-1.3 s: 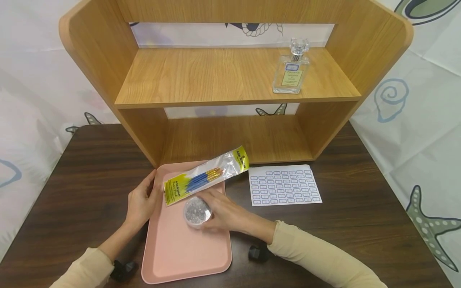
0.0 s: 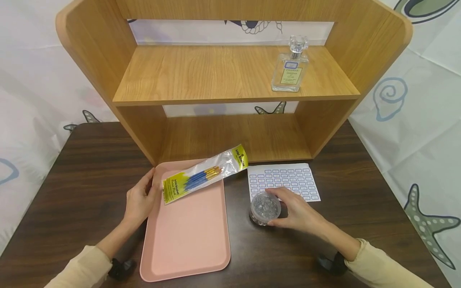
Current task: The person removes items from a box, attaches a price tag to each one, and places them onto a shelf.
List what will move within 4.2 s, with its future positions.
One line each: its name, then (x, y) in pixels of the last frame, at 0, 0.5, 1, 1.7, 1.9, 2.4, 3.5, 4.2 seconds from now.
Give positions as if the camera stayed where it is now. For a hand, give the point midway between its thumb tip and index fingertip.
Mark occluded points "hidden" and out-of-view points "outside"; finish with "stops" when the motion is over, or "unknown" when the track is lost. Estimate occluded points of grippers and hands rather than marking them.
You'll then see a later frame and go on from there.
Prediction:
clear round tub of metal tacks: (264, 209) (267, 214) stops
right hand: (261, 207) (264, 211) (265, 213) (269, 201) (284, 179) (305, 171) stops

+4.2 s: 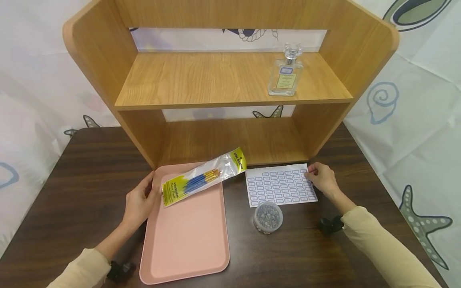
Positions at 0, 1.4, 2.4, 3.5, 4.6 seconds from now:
left hand: (150, 180) (238, 177) (242, 173) (240, 172) (249, 162)

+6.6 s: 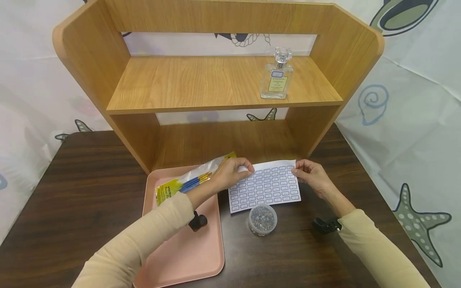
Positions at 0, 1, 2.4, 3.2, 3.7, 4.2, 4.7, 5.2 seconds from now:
small blue-bordered price sticker: (254, 173) (256, 172) (244, 183) (256, 186) (257, 190) (262, 215) (263, 231) (263, 232)
left hand: (246, 173) (248, 171) (236, 184) (247, 186) (248, 189) (252, 213) (253, 232) (252, 234)
right hand: (286, 170) (288, 171) (295, 170) (254, 185) (255, 191) (261, 215) (262, 233) (262, 234)

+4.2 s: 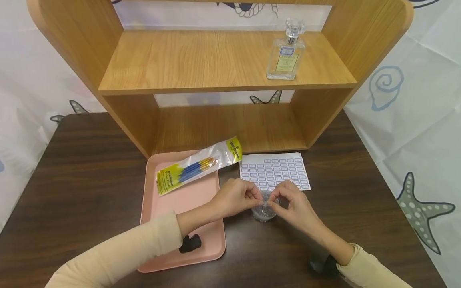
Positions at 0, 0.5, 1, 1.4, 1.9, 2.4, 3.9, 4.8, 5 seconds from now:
small blue-bordered price sticker: (264, 203) (265, 220) (265, 220) (265, 220) (264, 219) stops
left hand: (255, 202) (255, 220) (254, 222) (254, 223) (254, 221) (253, 220) (249, 213) (254, 202) (255, 200)
right hand: (264, 203) (264, 221) (264, 222) (265, 221) (266, 219) (263, 205) stops

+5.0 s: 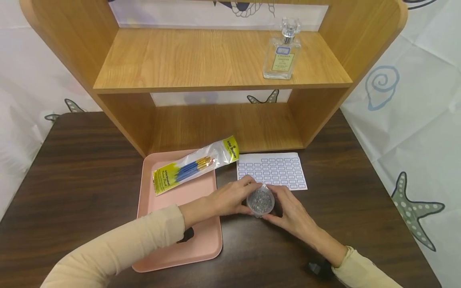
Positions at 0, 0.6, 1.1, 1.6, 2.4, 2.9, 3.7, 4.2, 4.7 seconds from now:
clear round tub of metal tacks: (260, 202) (260, 202) (259, 203) (259, 204) (260, 201) (249, 182) (214, 97) (198, 69) (197, 68)
small blue-bordered price sticker: (258, 216) (258, 217) (258, 217) (258, 218) (261, 216) (251, 196) (218, 109) (205, 79) (203, 78)
left hand: (252, 199) (251, 200) (252, 199) (252, 201) (251, 199) (240, 179) (200, 95) (186, 67) (184, 63)
right hand: (259, 202) (317, 133) (322, 109) stops

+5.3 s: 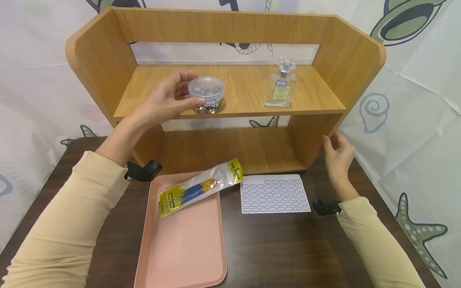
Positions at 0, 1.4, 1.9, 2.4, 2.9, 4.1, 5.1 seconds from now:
left hand: (194, 91) (193, 87) (180, 85) (157, 152) (146, 187) stops
right hand: (320, 133) (319, 133) (319, 133) (319, 133) (319, 135) (280, 159) (230, 182)

